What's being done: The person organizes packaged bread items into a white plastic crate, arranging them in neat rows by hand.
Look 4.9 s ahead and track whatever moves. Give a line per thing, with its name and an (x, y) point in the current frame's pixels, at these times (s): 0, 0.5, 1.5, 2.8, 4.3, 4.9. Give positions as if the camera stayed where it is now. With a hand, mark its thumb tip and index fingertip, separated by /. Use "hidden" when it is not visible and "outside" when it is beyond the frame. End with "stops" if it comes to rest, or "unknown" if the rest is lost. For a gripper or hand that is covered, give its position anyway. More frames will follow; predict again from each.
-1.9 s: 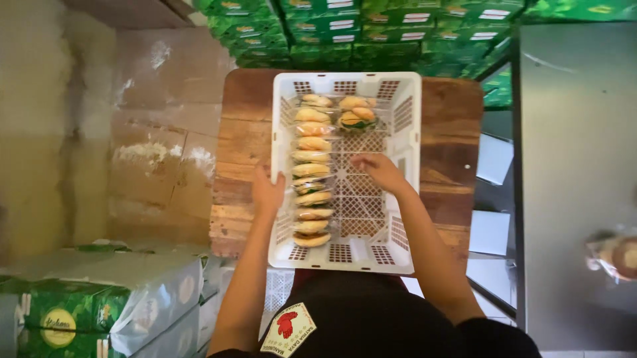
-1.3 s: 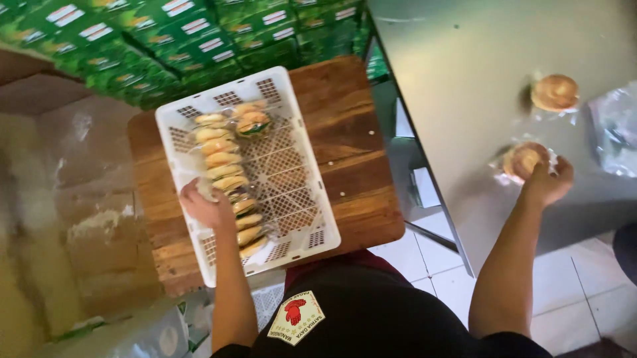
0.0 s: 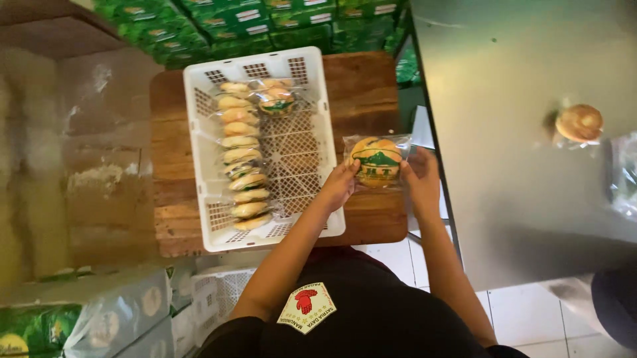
round bun in clear wrapper with green print: (376, 161) (291, 141) (279, 110) stops
round bun in clear wrapper with green print: (579, 122) (579, 122) (579, 122) (579, 122) (360, 151) (416, 184)
left hand: (362, 157)/(367, 160) (278, 160)/(279, 163) (216, 172)/(202, 165) (381, 143)/(384, 123) (317, 132)/(325, 128) (402, 124)/(400, 124)
right hand: (398, 162)/(407, 153) (305, 148)/(314, 138) (290, 124)/(305, 112) (532, 148)/(548, 141) (390, 129)/(388, 135) (461, 174)/(456, 179)

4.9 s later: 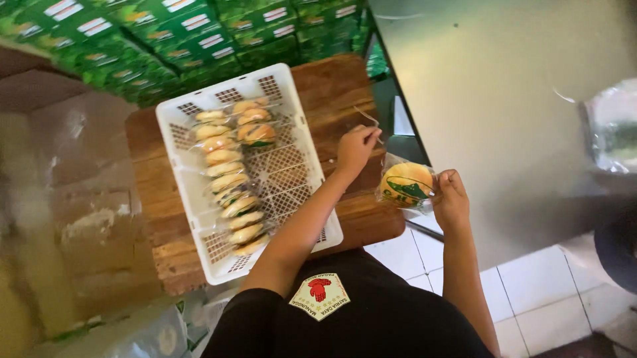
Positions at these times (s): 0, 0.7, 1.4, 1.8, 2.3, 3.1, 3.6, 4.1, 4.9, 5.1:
round bun in clear wrapper with green print: (407, 184) (418, 178) (297, 164) (269, 152) (274, 148) (272, 148) (270, 151) (265, 151) stops
white plastic crate: (249, 172) (249, 172) (249, 172) (249, 172) (249, 172) (249, 172) (249, 172) (249, 172) (263, 174) (263, 176)
left hand: (381, 133)/(380, 133) (390, 161)/(391, 148) (275, 161)/(272, 158) (254, 166)/(252, 156) (211, 187)/(200, 172) (207, 196)/(185, 180) (205, 197)/(183, 180) (205, 195)/(180, 180) (203, 195)/(192, 179) (204, 195)/(190, 178)
right hand: (448, 174)/(443, 179) (462, 169)/(457, 174) (315, 146)/(314, 151) (283, 137)/(283, 140) (289, 132)/(290, 136) (271, 154)/(279, 161) (275, 159)/(298, 139) (280, 171)/(304, 152) (334, 192)/(342, 179) (332, 193)/(340, 184)

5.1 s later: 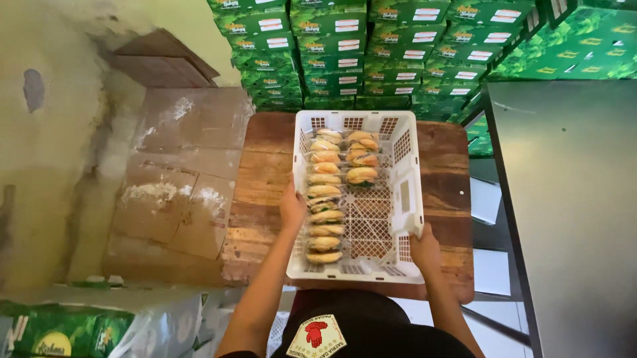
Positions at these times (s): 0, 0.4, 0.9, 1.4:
left hand: (299, 194)/(293, 175) (296, 191)/(291, 175) (295, 190)/(290, 175) (288, 196)/(289, 197)

